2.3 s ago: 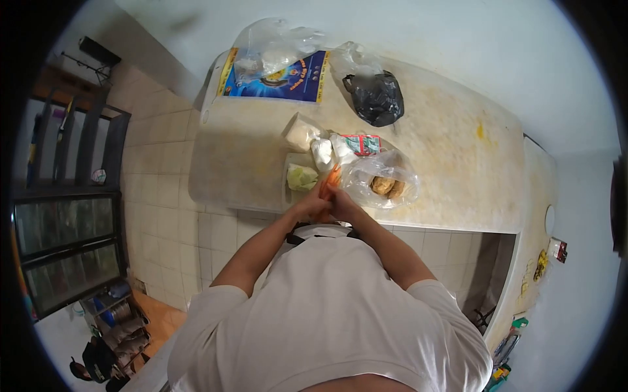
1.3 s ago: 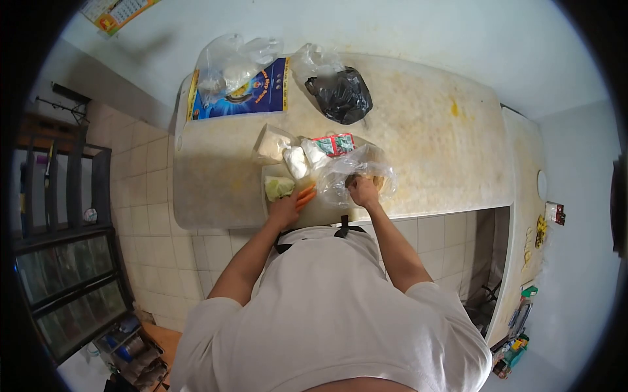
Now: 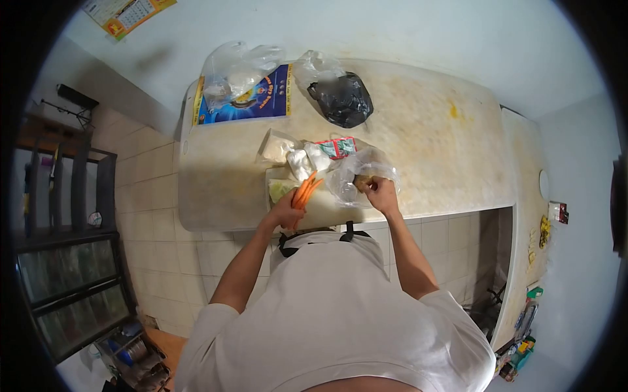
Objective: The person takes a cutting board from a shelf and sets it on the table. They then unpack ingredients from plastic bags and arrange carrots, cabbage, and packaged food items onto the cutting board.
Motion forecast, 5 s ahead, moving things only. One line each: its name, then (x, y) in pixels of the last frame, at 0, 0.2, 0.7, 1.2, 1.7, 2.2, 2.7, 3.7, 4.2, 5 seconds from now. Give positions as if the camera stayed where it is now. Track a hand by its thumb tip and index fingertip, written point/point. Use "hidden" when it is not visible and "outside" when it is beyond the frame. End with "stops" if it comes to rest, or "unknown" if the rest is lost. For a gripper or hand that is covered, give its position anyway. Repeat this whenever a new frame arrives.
bunch of carrots: (301, 199) (294, 190) (307, 189) (307, 193) (312, 196) (313, 195) (316, 191) (315, 198) (329, 197) (388, 187)
left hand: (303, 212)/(305, 195) (296, 203)/(305, 187) (308, 192)/(319, 177) (308, 199)/(314, 183) (312, 202)/(306, 166) (312, 198)/(314, 171) (319, 191)/(303, 163) (281, 197)/(276, 185) (285, 200)/(272, 185) (298, 190)/(289, 167)
right hand: (365, 187)/(367, 188) (332, 190)/(331, 184) (316, 175)/(309, 171) (308, 180)/(309, 172) (310, 177)/(303, 180) (317, 174)/(306, 181) (310, 177)/(301, 179) (320, 208)/(323, 196) (321, 199)/(322, 192) (391, 182)/(386, 167)

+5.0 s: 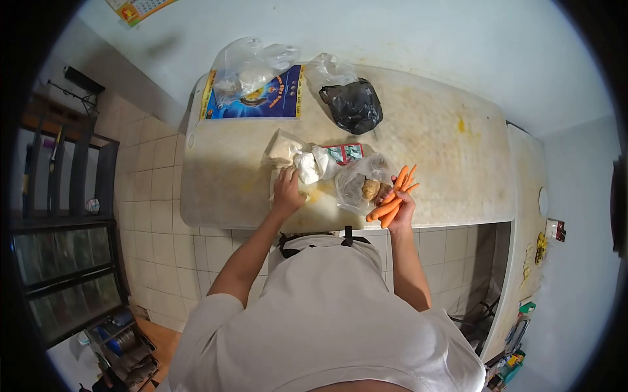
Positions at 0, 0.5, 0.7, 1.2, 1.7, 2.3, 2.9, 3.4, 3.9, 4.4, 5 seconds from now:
bunch of carrots: (394, 197) (378, 206) (374, 207) (356, 193) (337, 190) (344, 192) (362, 199) (373, 203) (335, 194) (320, 203) (309, 192)
small bag of white flour: (307, 168) (310, 167) (313, 169) (308, 174) (305, 183) (315, 180) (315, 179) (328, 189) stops
left hand: (304, 193)/(297, 169) (310, 169)/(299, 152) (314, 174)/(307, 156) (308, 166)/(309, 160) (305, 179)/(308, 170) (312, 188)/(317, 176) (318, 201)/(313, 187) (309, 203)/(307, 189) (343, 202)/(329, 177) (332, 208)/(327, 200) (321, 198)/(302, 181)
right hand: (398, 193)/(394, 177) (377, 204)/(373, 191) (373, 205)/(371, 192) (344, 191)/(348, 182) (319, 193)/(328, 184) (327, 191)/(337, 182) (353, 195)/(357, 186) (374, 200)/(368, 191) (338, 179)/(328, 179) (323, 196)/(319, 193) (338, 224)/(338, 215)

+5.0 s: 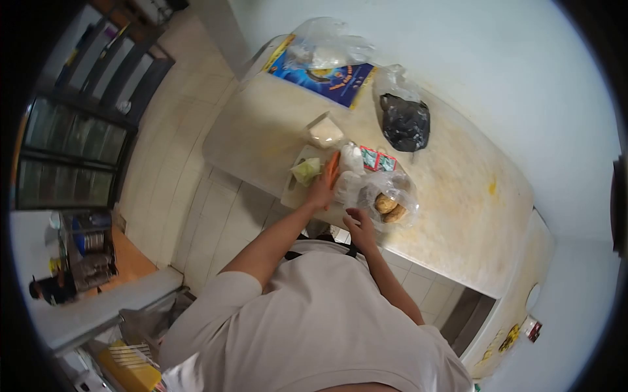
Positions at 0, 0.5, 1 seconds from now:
bunch of carrots: (331, 178) (325, 179) (318, 188)
left hand: (339, 188)/(329, 166) (325, 199)/(328, 188) (310, 214)/(318, 193)
right hand: (344, 218)/(348, 210) (319, 231)/(322, 221) (305, 216)/(311, 205)

